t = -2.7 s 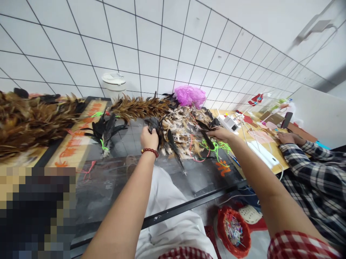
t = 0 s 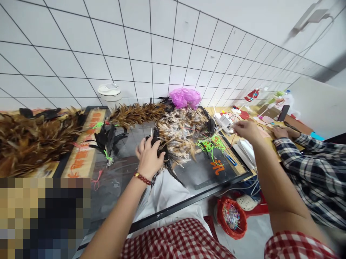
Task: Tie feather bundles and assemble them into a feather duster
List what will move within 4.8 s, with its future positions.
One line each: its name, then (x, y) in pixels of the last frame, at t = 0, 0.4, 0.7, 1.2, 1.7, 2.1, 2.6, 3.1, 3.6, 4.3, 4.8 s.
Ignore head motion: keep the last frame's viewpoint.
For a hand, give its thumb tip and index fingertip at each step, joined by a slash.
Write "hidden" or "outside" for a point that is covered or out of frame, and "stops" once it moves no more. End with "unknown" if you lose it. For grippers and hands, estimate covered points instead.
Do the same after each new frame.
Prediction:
bunch of black feathers: (158, 145) (158, 146) (155, 147) (145, 144) (144, 145) (139, 143) (138, 146) stops
dark brown-black feather: hidden hidden hidden hidden hidden (211, 121) (192, 132) (179, 143) (175, 141) (173, 141) (163, 134)
left hand: (162, 152)/(160, 142) (163, 154)/(163, 146) (171, 170)/(175, 165) (155, 161)/(159, 155) (166, 165)/(169, 161) (154, 159)/(159, 156) (191, 142)/(190, 137) (171, 143)/(172, 147) (173, 153)/(174, 155) (168, 150)/(171, 150) (167, 148)/(167, 149)
right hand: (233, 126)/(232, 128) (210, 143)/(209, 141) (212, 144)/(212, 144) (204, 131)/(204, 134) (201, 134)/(200, 134) (212, 116)/(213, 117) (199, 119)/(201, 120) (213, 147)/(216, 150) (196, 145)/(195, 145) (199, 147)/(196, 146) (191, 122)/(196, 121)

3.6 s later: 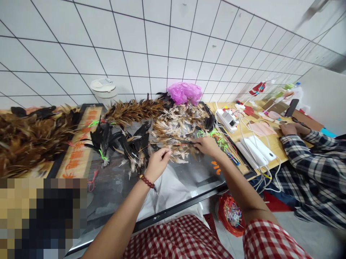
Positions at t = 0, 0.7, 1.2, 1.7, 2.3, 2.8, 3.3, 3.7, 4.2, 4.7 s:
dark brown-black feather: (173, 140) (170, 140) (160, 133) (157, 133) (149, 135) (140, 134) (129, 134) (142, 134) (152, 134) (155, 135)
slender dark feather: hidden hidden hidden hidden hidden hidden hidden hidden (174, 129) (177, 142)
left hand: (170, 152)/(172, 154) (165, 149)/(168, 149) (164, 147)/(164, 147) (162, 146)/(162, 146) (155, 144)/(154, 145) (146, 142)/(146, 143) (135, 141)/(136, 141) (148, 142)/(148, 144) (155, 146)/(158, 147) (158, 147)/(160, 147)
right hand: (196, 144)/(195, 144) (199, 146)/(196, 145) (191, 119)/(197, 118) (190, 140)/(190, 139) (189, 141)/(189, 140) (191, 129)/(191, 126) (177, 137)/(175, 133) (172, 151)/(174, 153) (168, 145)/(172, 140) (166, 146)/(164, 144)

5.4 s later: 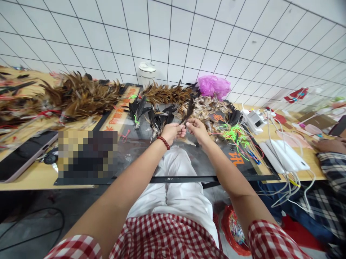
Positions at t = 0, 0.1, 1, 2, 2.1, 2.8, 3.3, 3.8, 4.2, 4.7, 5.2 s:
dark brown-black feather: (184, 115) (183, 114) (177, 114) (180, 111) (178, 110) (156, 91) (144, 98) (155, 97) (158, 98) (169, 104) (172, 104)
slender dark feather: (190, 109) (187, 107) (195, 115) (183, 112) (180, 110) hidden hidden hidden hidden hidden hidden
curved black feather: hidden hidden hidden hidden hidden hidden hidden (187, 116) (186, 113) (191, 109) (205, 111)
left hand: (185, 126)/(185, 128) (182, 124)/(183, 126) (184, 121)/(182, 125) (186, 123)/(184, 126) (184, 122)/(183, 125) (166, 109)/(168, 111) (157, 113)/(159, 114) (165, 113)/(166, 114) (166, 114)/(168, 116) (177, 120)/(176, 121) (176, 121)/(176, 122)
right hand: (186, 123)/(188, 123) (186, 124)/(188, 125) (187, 122)/(189, 126) (183, 129)/(187, 120) (182, 129)/(184, 122) (178, 128)/(177, 129) (177, 131)/(180, 134) (180, 129)/(182, 127) (180, 125)/(179, 126) (181, 120)/(183, 121) (188, 117)/(190, 118)

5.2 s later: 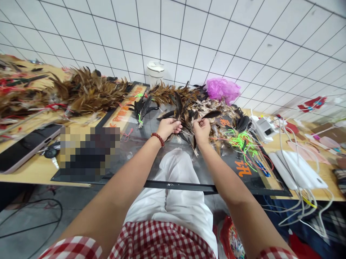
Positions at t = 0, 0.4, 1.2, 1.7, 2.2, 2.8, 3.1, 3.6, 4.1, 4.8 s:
dark brown-black feather: (178, 105) (173, 103) (185, 110) (177, 105) (171, 103) (180, 103) (182, 106) (185, 111) (183, 108) (185, 113)
curved black feather: (212, 114) (194, 114) (192, 113) (185, 104) (178, 99) (183, 99) hidden hidden hidden hidden
long black feather: hidden hidden hidden (191, 118) (192, 117) (188, 104) (190, 105) (200, 105) (198, 102) (202, 107)
left hand: (181, 123)/(181, 125) (180, 120)/(179, 122) (184, 128)/(183, 131) (179, 122)/(180, 123) (176, 119)/(177, 121) (182, 121)/(181, 123) (183, 126)/(184, 128) (184, 128)/(184, 132) (183, 127)/(184, 130) (188, 130)/(186, 133)
right hand: (194, 120)/(196, 121) (187, 122)/(186, 124) (185, 124)/(185, 125) (183, 133)/(186, 134) (197, 122)/(195, 124) (187, 124)/(189, 125) (184, 125)/(187, 126) (184, 124)/(188, 126) (187, 122)/(189, 126) (185, 124)/(187, 129)

